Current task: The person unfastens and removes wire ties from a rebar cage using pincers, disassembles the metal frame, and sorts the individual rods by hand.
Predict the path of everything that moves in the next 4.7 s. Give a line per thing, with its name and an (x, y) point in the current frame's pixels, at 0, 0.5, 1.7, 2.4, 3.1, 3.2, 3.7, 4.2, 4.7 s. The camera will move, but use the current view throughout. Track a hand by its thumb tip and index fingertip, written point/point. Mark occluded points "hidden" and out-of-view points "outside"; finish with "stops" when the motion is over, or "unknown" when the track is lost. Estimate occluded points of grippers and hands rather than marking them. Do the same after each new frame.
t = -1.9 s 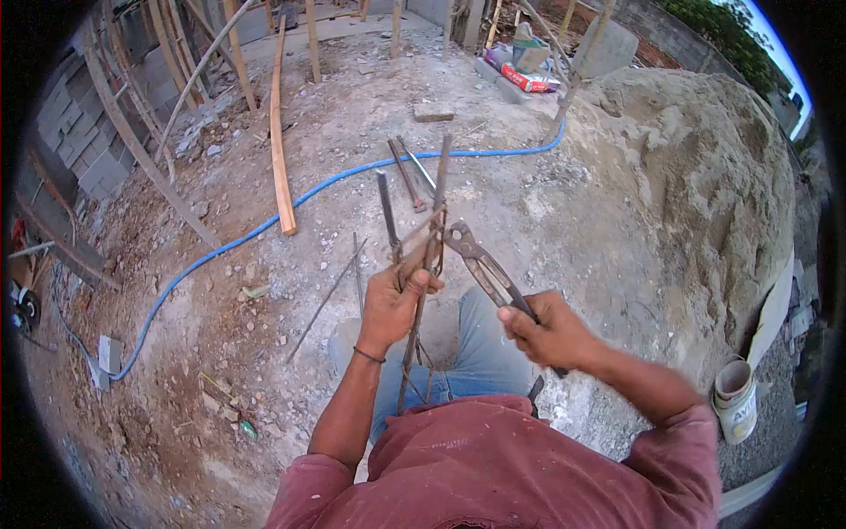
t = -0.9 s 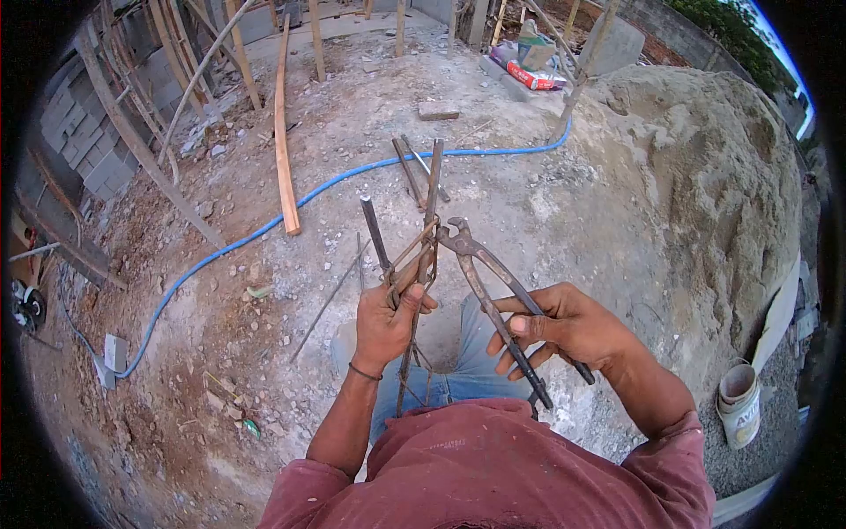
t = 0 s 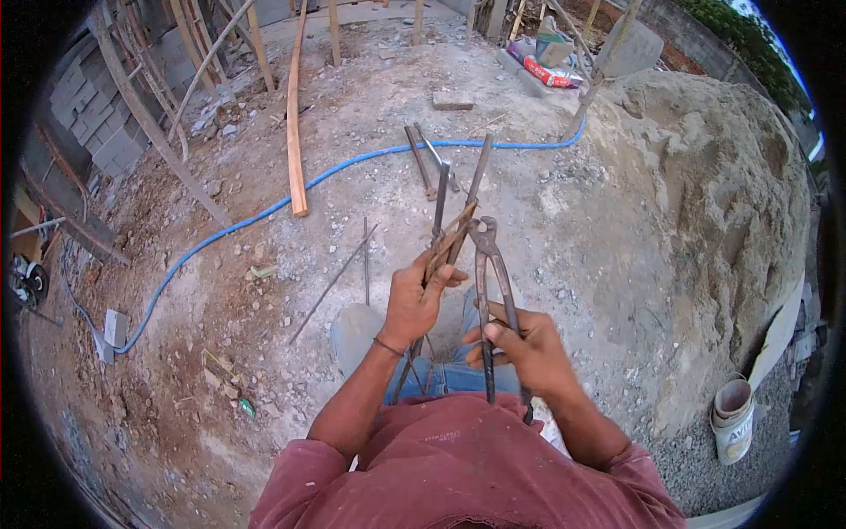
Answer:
steel pincers: (497, 298) (488, 326) (494, 317) (468, 303) (502, 279) (507, 276) (519, 278) (525, 272) (483, 276)
wire-tied rebar cage: (443, 254) (437, 256) (461, 259) (459, 251) (449, 252) (454, 249) (474, 245) (477, 246) (448, 246)
left hand: (450, 260)/(449, 239) (431, 276)/(444, 261) (454, 267)/(459, 261) (451, 268)/(460, 267) (451, 270)/(449, 259) (453, 268)/(451, 259) (464, 272)/(461, 265) (463, 275)/(460, 267) (444, 274)/(440, 266)
right hand: (489, 325)/(478, 313) (524, 352)/(473, 339) (492, 339)/(496, 364) (457, 337)/(462, 350) (516, 321)/(510, 276) (524, 317)/(519, 271) (545, 317)/(538, 276) (551, 312)/(557, 291) (474, 304)/(494, 315)

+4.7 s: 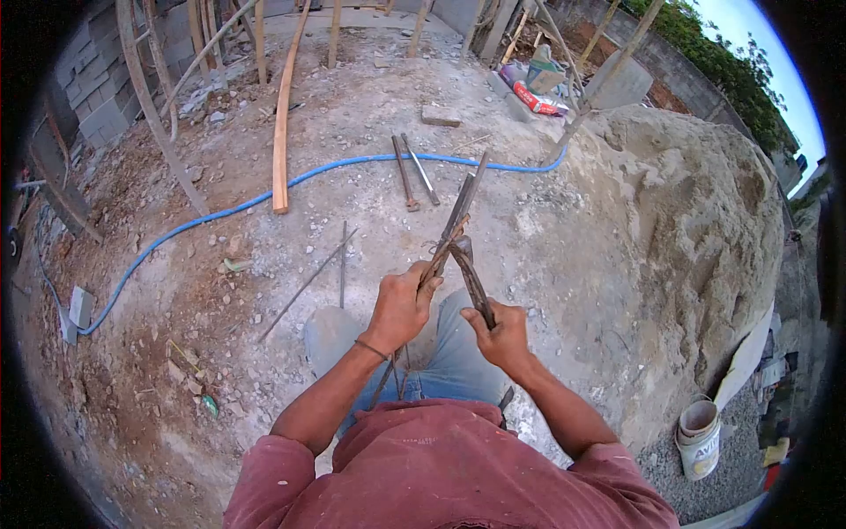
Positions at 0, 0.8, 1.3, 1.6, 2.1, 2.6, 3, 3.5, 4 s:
steel pincers: (473, 283) (448, 304) (479, 296) (410, 311) (428, 303) (439, 302) (499, 318) (519, 358) (504, 316)
wire-tied rebar cage: (443, 251) (400, 257) (384, 258) (376, 256) (398, 230) (399, 288) (355, 289) (351, 244) (372, 237)
left hand: (437, 277)/(433, 270) (404, 280)/(409, 259) (388, 263)/(392, 252) (395, 251)/(395, 253) (392, 195)/(385, 175) (389, 335)/(395, 328) (358, 238)/(368, 248) (370, 167)/(369, 176) (425, 132)/(423, 149)
right hand: (464, 309)/(481, 320) (447, 327)/(457, 337) (469, 309)/(459, 302) (402, 320)/(400, 312) (417, 271)/(412, 273) (437, 279)/(430, 282) (492, 309)/(484, 306) (517, 349)/(511, 343) (497, 332)/(492, 319)

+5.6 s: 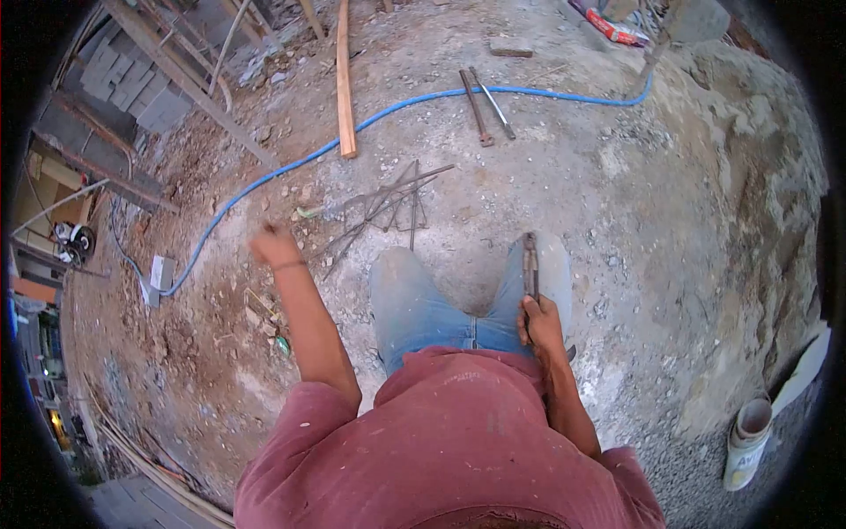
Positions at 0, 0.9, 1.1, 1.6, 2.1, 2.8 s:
steel pincers: (531, 275) (517, 277) (515, 282) (505, 289) (505, 291) (526, 286)
wire-tied rebar cage: (386, 204) (386, 204) (386, 204) (377, 218) (385, 231) (425, 228)
straight rebar rod: (368, 221) (368, 221) (368, 221) (377, 213) (352, 243) (384, 283)
left hand: (265, 224)/(266, 228) (393, 269)/(396, 250) (342, 243)/(335, 229) (351, 265)/(347, 257) (343, 247)/(343, 250) (369, 162)/(355, 162)
right hand: (524, 295)/(520, 306) (518, 297)/(515, 307) (518, 302)/(514, 311) (508, 312)/(507, 324) (511, 317)/(510, 330) (528, 319)/(526, 330)

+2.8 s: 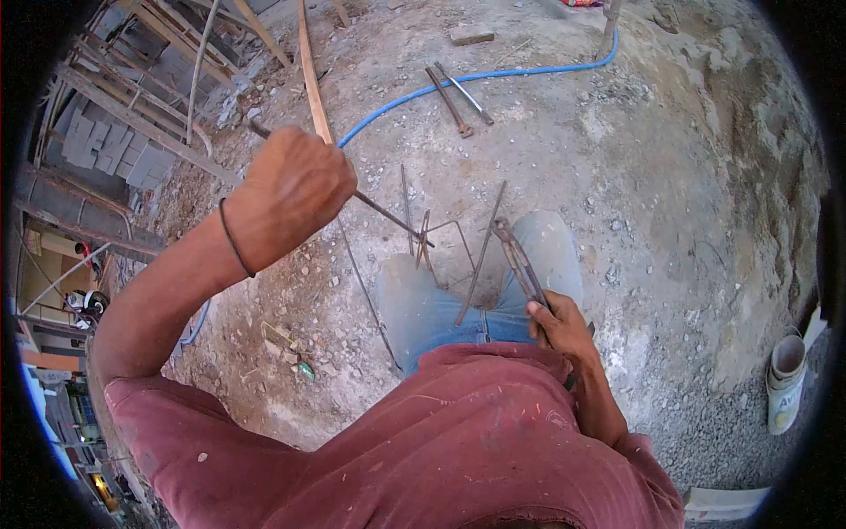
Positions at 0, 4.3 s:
steel pincers: (522, 268) (562, 251)
straight rebar rod: (406, 209) (398, 224)
left hand: (329, 180)/(317, 183) (407, 294)/(418, 296)
right hand: (530, 301)/(531, 313) (544, 263)/(546, 279)

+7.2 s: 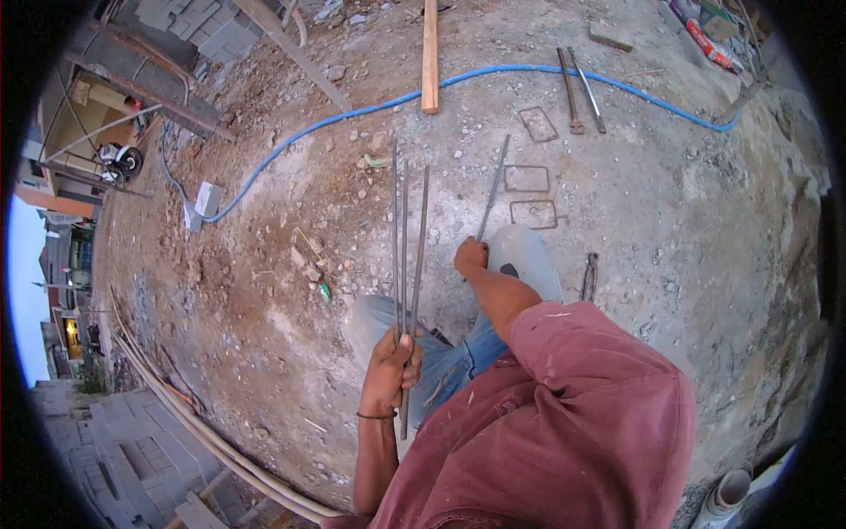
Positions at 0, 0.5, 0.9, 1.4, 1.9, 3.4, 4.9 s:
straight rebar rod: (395, 264) (430, 213) (432, 229) stops
straight rebar rod: (492, 192) (488, 242) (481, 249) (439, 301) (457, 262) (515, 325) (471, 226)
left hand: (409, 329)/(421, 330) (437, 245)/(442, 247) (444, 263)/(426, 257) (416, 242)/(420, 235) (433, 257)/(436, 251) (298, 215)/(297, 211) (456, 271)/(459, 271)
right hand: (463, 247)/(470, 241) (484, 263)/(480, 256) (474, 301)/(471, 289) (454, 339)/(446, 324) (447, 346)/(442, 333) (561, 367)/(548, 365) (594, 126)/(594, 122)

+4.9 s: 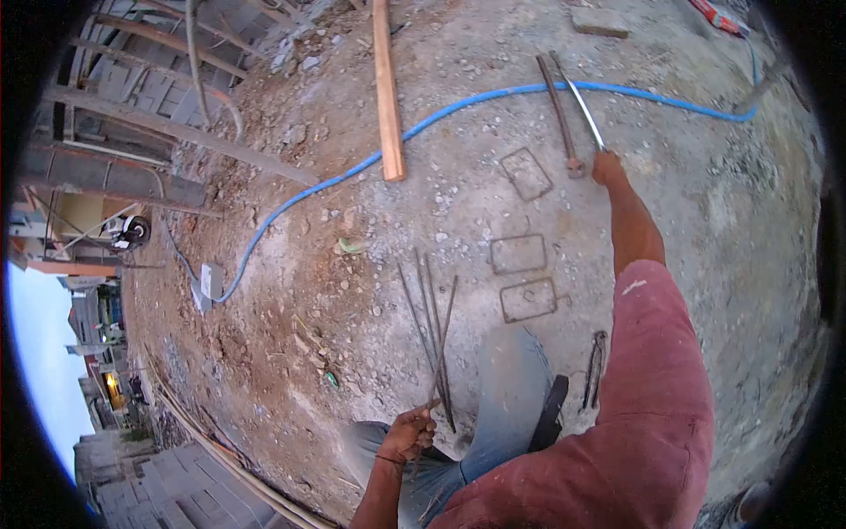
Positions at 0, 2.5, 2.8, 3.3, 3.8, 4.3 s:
straight rebar rod: (440, 364) hidden (441, 330) (446, 324) (430, 343) (400, 416)
shiny steel bar tool: (582, 108) hidden (592, 368) (466, 394) (447, 351) (423, 395)

